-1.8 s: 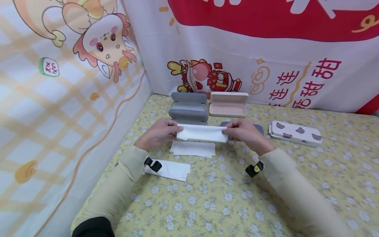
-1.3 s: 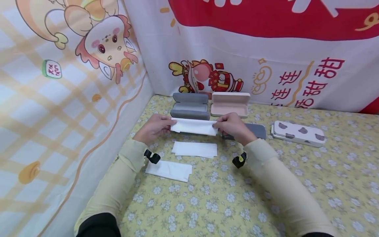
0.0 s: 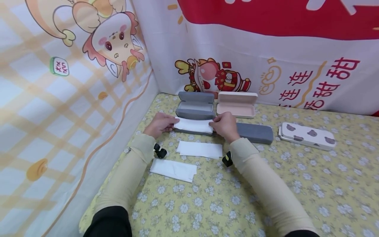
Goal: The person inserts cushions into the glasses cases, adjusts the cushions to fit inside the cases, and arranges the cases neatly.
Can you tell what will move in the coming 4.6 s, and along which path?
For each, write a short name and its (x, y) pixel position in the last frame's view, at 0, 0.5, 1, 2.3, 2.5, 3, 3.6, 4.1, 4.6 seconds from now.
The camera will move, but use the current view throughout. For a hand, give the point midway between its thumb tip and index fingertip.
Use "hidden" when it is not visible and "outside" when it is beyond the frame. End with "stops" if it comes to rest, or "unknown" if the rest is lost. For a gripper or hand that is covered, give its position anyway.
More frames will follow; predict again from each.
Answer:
left hand: (176, 121) (177, 122) (175, 121) (174, 118) (174, 121) (174, 122) (169, 126) (174, 132) (179, 142)
right hand: (207, 124) (207, 124) (217, 123) (210, 119) (210, 122) (211, 125) (212, 128) (217, 133) (218, 139)

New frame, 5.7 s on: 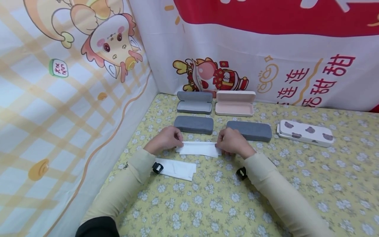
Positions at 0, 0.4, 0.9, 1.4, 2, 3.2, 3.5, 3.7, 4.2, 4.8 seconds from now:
white folded cushion cloth: (199, 149) (201, 144) (207, 134) (217, 124) (228, 112) (233, 105) (233, 107) (233, 108) stops
left hand: (180, 144) (181, 140) (186, 131) (197, 119) (207, 108) (213, 102) stops
right hand: (214, 147) (218, 143) (224, 130) (234, 120) (243, 109) (247, 102) (248, 103) (247, 103) (247, 105) (249, 106)

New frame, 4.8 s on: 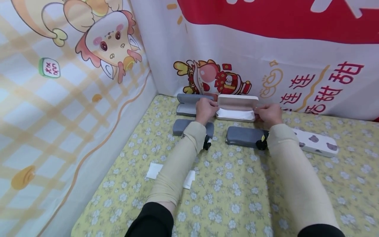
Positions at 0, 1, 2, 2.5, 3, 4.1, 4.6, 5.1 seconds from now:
left hand: (215, 107) (214, 104) (215, 111) (213, 112) (209, 115) (182, 143) (170, 157) (155, 165)
right hand: (252, 110) (252, 106) (253, 113) (257, 110) (250, 111) (217, 147) (201, 162) (193, 171)

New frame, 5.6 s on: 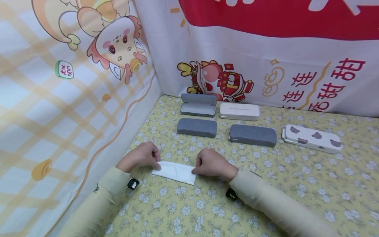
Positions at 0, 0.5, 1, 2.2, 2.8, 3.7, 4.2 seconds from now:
white folded cushion cloth: (175, 172) (178, 169) (180, 162) (190, 134) (194, 124) (195, 112) (195, 109)
left hand: (157, 165) (161, 162) (162, 157) (171, 128) (175, 120) (177, 110) (178, 107)
right hand: (192, 172) (193, 167) (195, 164) (207, 135) (210, 123) (212, 113) (210, 110)

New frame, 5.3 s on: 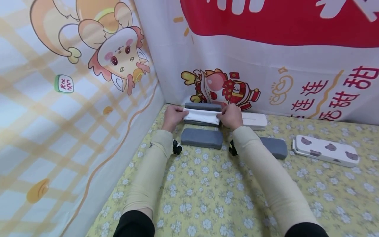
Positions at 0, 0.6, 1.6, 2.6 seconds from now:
right hand: (217, 117) (215, 117) (217, 109) unknown

